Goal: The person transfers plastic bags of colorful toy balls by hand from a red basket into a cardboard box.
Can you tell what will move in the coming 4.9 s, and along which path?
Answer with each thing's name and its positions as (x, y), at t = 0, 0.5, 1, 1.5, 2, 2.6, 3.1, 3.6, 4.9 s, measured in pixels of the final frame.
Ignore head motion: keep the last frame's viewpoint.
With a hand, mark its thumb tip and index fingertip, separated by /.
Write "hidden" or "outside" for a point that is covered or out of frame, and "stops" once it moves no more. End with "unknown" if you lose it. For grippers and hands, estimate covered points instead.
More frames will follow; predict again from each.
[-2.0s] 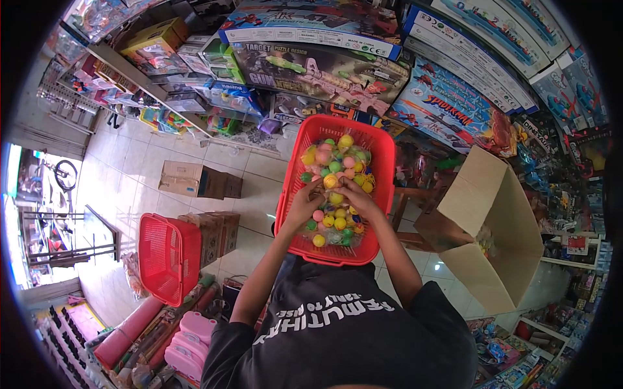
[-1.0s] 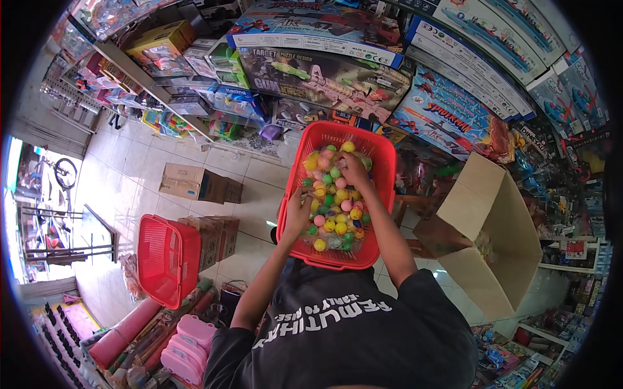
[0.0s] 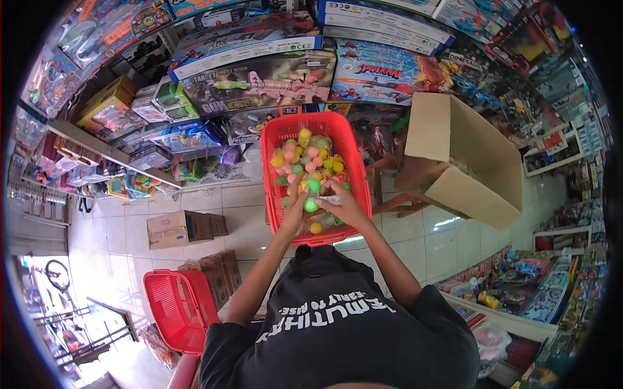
small bag of yellow balls: (304, 187) (373, 201) (435, 215) (481, 225) (502, 161) hidden hidden hidden (435, 149)
bag of green balls: (312, 194) (362, 221) (441, 230) (495, 223) (522, 183) (477, 149) (451, 150) (440, 154) (446, 154)
left hand: (305, 187)/(303, 175) (358, 213)/(362, 204) (439, 220)/(438, 219) (491, 215)/(489, 211) (505, 165)/(504, 161) (454, 150)/(450, 150) (439, 163)/(433, 162) (439, 155)/(433, 154) (429, 156)/(434, 149)
right hand: (318, 201)/(325, 193) (367, 228)/(369, 223) (440, 240)/(444, 232) (492, 233)/(495, 227) (521, 190)/(522, 188) (477, 146)/(476, 145) (451, 154)/(452, 148) (440, 164)/(441, 157) (442, 172)/(441, 155)

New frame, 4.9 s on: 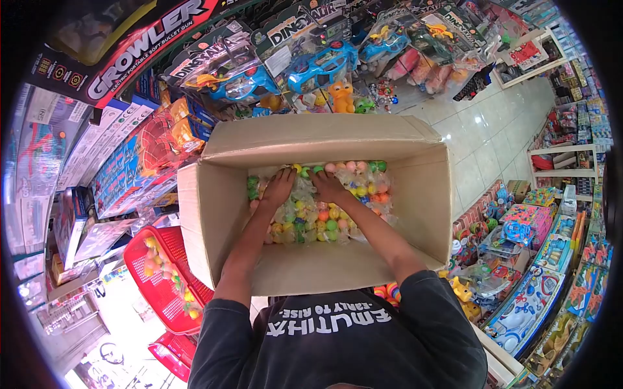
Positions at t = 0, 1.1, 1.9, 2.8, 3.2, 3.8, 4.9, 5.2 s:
small bag of yellow balls: (294, 170) (289, 172) (284, 211) hidden hidden hidden hidden hidden
bag of green balls: (311, 171) (313, 171) (308, 210) hidden hidden hidden hidden hidden
left hand: (287, 185)/(293, 169) (287, 191)/(295, 177) (288, 240)/(304, 222) (291, 297)/(290, 295) (268, 321)/(270, 319) (222, 342)/(222, 337) (157, 278)/(148, 270) (161, 281)/(151, 273)
right hand: (315, 197)/(309, 172) (316, 198)/(307, 174) (338, 232)/(326, 213) (341, 276)/(342, 272) (327, 282)/(328, 277) (241, 321)/(243, 314) (154, 270)/(143, 260) (155, 269)/(147, 260)

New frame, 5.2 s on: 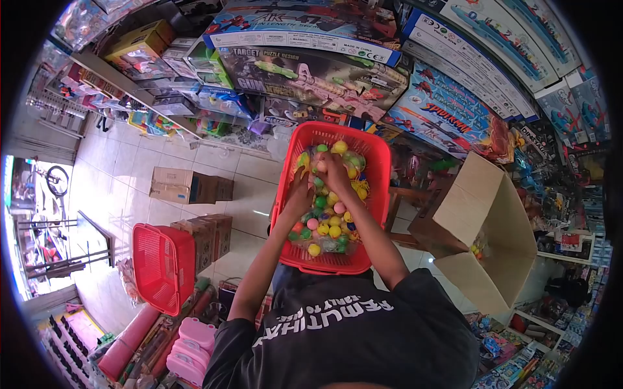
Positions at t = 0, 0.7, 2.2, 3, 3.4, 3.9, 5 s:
bag of pink balls: (320, 166) (316, 202) (286, 213) (302, 249) (315, 283) (351, 301) (454, 294)
bag of large yellow balls: (304, 160) (304, 160) (302, 168) (331, 259) (336, 304) (367, 318) (483, 299)
left hand: (311, 189)/(307, 171) (315, 205)/(315, 199) (269, 206)/(276, 209) (287, 240)/(301, 242) (317, 283)/(327, 281) (370, 307)/(377, 297) (478, 295)/(480, 285)
right hand: (319, 172)/(322, 157) (324, 200)/(318, 194) (314, 175)/(314, 167) (347, 242)/(344, 240) (349, 291)/(351, 286) (382, 306)/(381, 300) (478, 307)/(482, 296)

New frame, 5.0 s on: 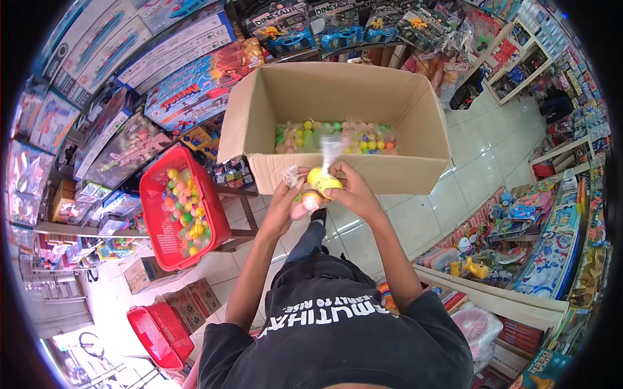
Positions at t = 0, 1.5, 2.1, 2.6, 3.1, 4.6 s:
bag of pink balls: (304, 204) (275, 88) (290, 119) (289, 131) (290, 141) (285, 153)
bag of large yellow balls: (325, 181) hidden (299, 142) (298, 139) hidden (293, 140)
left hand: (300, 182)/(306, 170) (267, 75)/(273, 76) (290, 112)/(286, 114) (286, 122)/(285, 126) (289, 135)/(291, 135) (290, 172)/(287, 169)
right hand: (327, 194)/(329, 178) (300, 126)/(293, 118) (304, 138)/(303, 134) (306, 141)/(297, 127) (294, 136)/(285, 132) (283, 166)/(276, 159)

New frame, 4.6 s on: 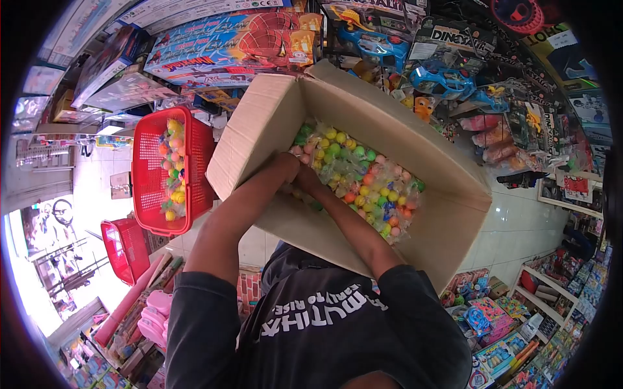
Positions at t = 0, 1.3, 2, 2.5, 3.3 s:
bag of pink balls: (300, 156) (296, 242) hidden hidden hidden
left hand: (297, 174)/(296, 166) (281, 271)/(284, 263) (260, 267)/(261, 265) (229, 267)/(230, 264) (161, 213)/(161, 208)
right hand: (288, 176)/(285, 163) (326, 311)/(319, 298) (326, 251)/(327, 249) (263, 247)/(265, 245) (186, 211)/(182, 206)

